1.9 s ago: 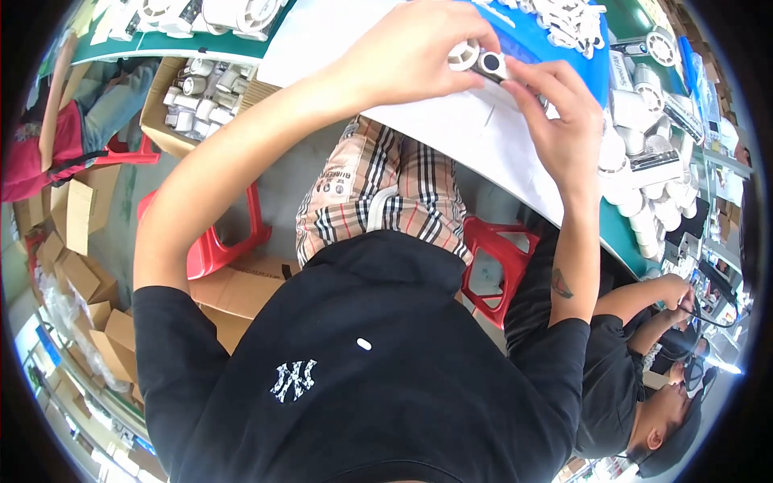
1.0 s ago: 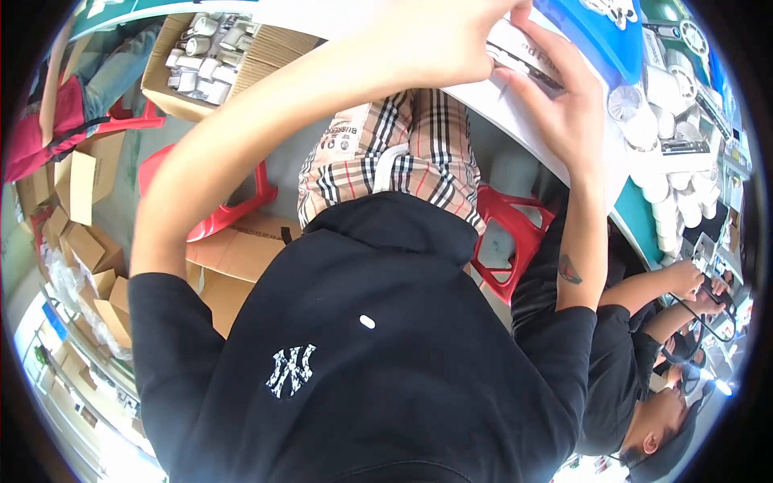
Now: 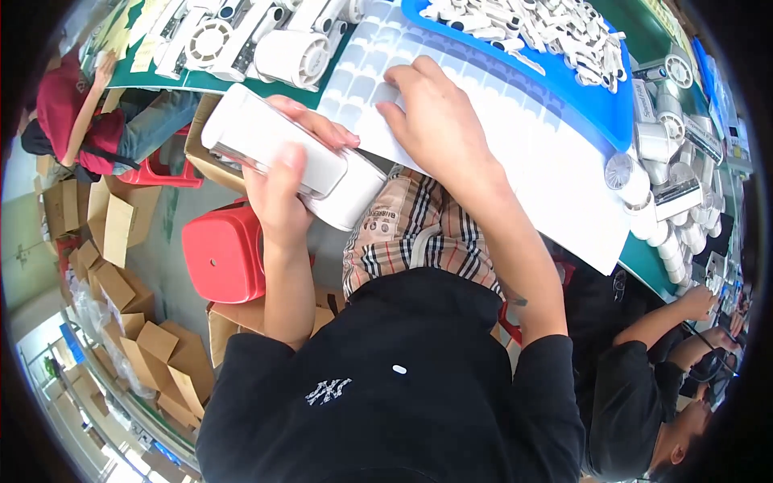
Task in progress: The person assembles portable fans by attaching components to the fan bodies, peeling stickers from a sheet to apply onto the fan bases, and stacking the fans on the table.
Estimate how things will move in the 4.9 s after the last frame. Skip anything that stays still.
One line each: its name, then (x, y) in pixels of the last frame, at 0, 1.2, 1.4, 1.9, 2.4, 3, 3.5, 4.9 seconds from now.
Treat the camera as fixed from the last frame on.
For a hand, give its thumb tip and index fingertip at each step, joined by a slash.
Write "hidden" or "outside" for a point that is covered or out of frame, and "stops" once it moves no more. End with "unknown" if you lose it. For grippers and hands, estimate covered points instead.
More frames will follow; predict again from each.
white portable fan: (294, 157) (341, 163) (338, 146) (531, 140) (532, 138) (530, 137) (529, 137) (122, 62)
gray base sticker: hidden (392, 90) (398, 83) (594, 168) (571, 166) (562, 162) (550, 154) hidden
left hand: (295, 147)/(299, 104) (368, 171)/(358, 117) (360, 170)/(362, 77) (543, 170)/(564, 139) (566, 184)/(558, 139) (569, 183)/(557, 138) (569, 181)/(556, 137) (148, 12)/(131, 29)
right hand: (387, 104)/(395, 83) (394, 95)/(399, 84) (414, 88)/(420, 75) (602, 176)/(646, 113) (578, 173)/(622, 110) (573, 170)/(616, 107) (564, 166)/(613, 109) (591, 179)/(589, 165)

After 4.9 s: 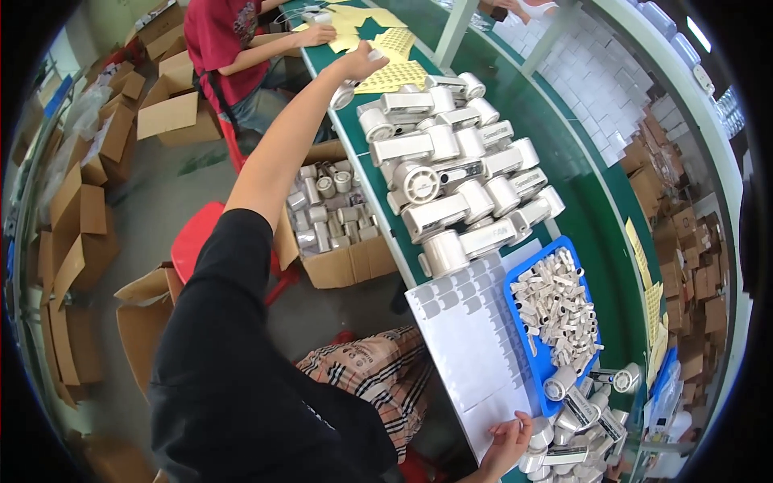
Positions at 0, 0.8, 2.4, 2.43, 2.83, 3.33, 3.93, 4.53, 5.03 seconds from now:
white portable fan: (354, 80) (378, 100) stops
white portable fan: (570, 397) (570, 397) (500, 374) (500, 374) (499, 369) (494, 371) (495, 373) (489, 378) (484, 380)
small white button panel: hidden hidden (522, 382) (524, 382) (519, 383) (504, 377) (505, 377) (487, 386) (481, 393)
left hand: (389, 61)/(365, 47) (394, 44)/(383, 46) (510, 390)/(536, 367) (511, 392)/(534, 376) (492, 394)/(540, 372) (485, 375)/(507, 368) (488, 374)/(509, 368) (479, 379)/(496, 375) (472, 390)/(486, 374)
right hand: (515, 421)/(519, 413) (542, 416)/(554, 406) (532, 390)/(536, 386) (528, 396)/(533, 392) (515, 395)/(530, 381) (500, 389)/(511, 378) (506, 389)/(514, 381) (484, 396)/(504, 376) (474, 398)/(495, 377)

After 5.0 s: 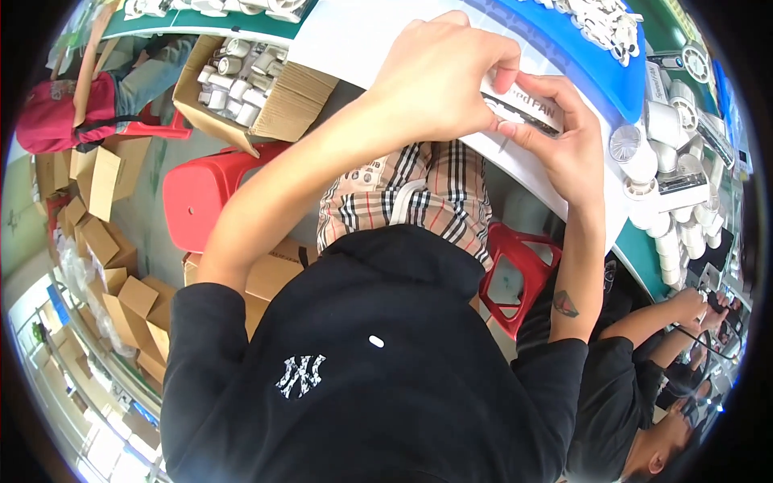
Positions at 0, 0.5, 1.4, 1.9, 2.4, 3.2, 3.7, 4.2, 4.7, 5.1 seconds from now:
white portable fan: (510, 101) (504, 97) (511, 92) (237, 5) (283, 36) (337, 27) (538, 95) (537, 88) stops
gray base sticker: hidden hidden hidden hidden (407, 7) outside (582, 98) (570, 97) (566, 92) (562, 87)
left hand: (491, 118)/(490, 79) (485, 92)/(503, 63) (487, 94)/(486, 62) outside (319, 45)/(326, 10) (422, 63)/outside (546, 126)/(558, 85) (554, 120)/(560, 75) stops
right hand: (504, 129)/(513, 82) (500, 122)/(513, 75) (505, 115)/(517, 66) (431, 34)/(432, 13) (406, 13)/outside (450, 3)/outside (595, 104)/(635, 54) (582, 106)/(625, 59) unknown

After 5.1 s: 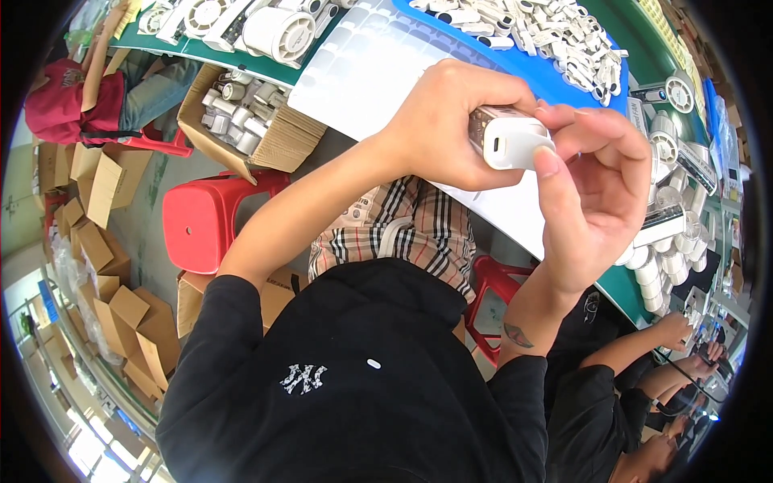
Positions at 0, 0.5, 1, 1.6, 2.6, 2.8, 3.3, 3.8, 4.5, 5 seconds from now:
white portable fan: (504, 138) (507, 139) (126, 15) outside (131, 9) hidden hidden hidden hidden hidden
white portable fan: (655, 227) (655, 227) (655, 227) (655, 227) (655, 227) (655, 227) (655, 227) (640, 241) (527, 152) (523, 145)
right hand: (540, 155)/(588, 107) (539, 148)/(577, 97) (537, 164)/(535, 134) (542, 207)/(543, 183) (566, 234)/(584, 203) (635, 222)/(649, 208) (660, 226)/(673, 203) (645, 254)/(659, 226) (517, 177)/(553, 162) (553, 154)/(580, 138)

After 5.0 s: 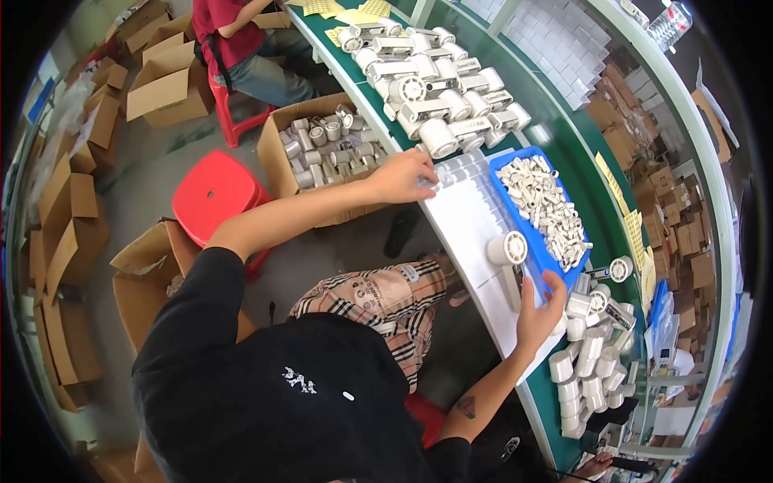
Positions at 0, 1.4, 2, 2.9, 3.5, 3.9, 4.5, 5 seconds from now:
white portable fan: (517, 266) (502, 245) (499, 243) (505, 246) (505, 242) (505, 245) (488, 249) (498, 231)
small white button panel: hidden hidden (551, 235) (505, 248) (506, 243) (503, 243) hidden hidden
left hand: (430, 192)/(434, 181) (484, 248)/(510, 228) (485, 251)/(497, 221) (489, 250)/(507, 235) (489, 248)/(503, 234) (487, 248)/(502, 237) (479, 252)/(496, 235) (471, 247)/(492, 222)
right hand: (529, 279)/(547, 274) (535, 235)/(538, 223) (541, 232)/(546, 224) (507, 260)/(514, 248) (511, 256)/(514, 248) (508, 256)/(513, 246) (483, 267)/(503, 238) (517, 255)/(537, 235)

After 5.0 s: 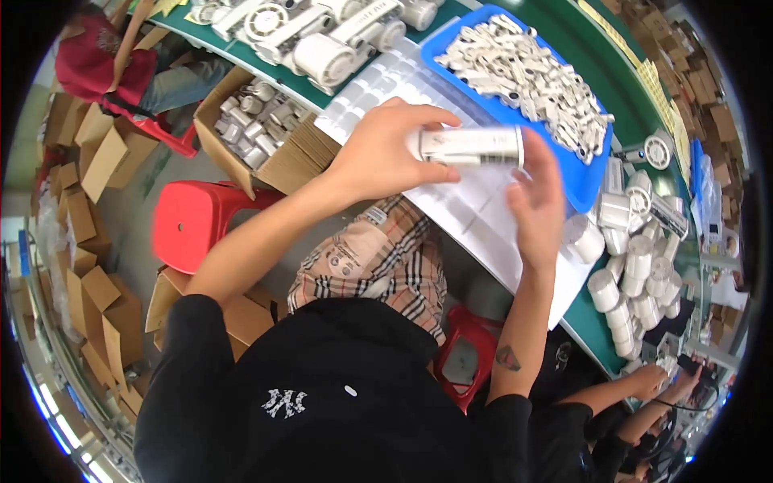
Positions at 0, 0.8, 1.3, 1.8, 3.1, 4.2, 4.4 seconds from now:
white portable fan: (465, 146) (260, 168) (267, 174) (313, 158) (498, 194) stops
gray base sticker: hidden (359, 122) (361, 123) (400, 134) (510, 201) (508, 195) (506, 192)
left hand: (435, 179)/(454, 134) (242, 164)/(278, 138) (265, 167)/(282, 145) (331, 171)/(340, 127) (507, 226)/(511, 183) stops
right hand: (503, 178)/(527, 135) (366, 126)/(376, 115) (364, 128)/(376, 117) (418, 142)/(428, 136) (515, 210)/(553, 185) (513, 206)/(552, 180) (513, 206)/(550, 179)

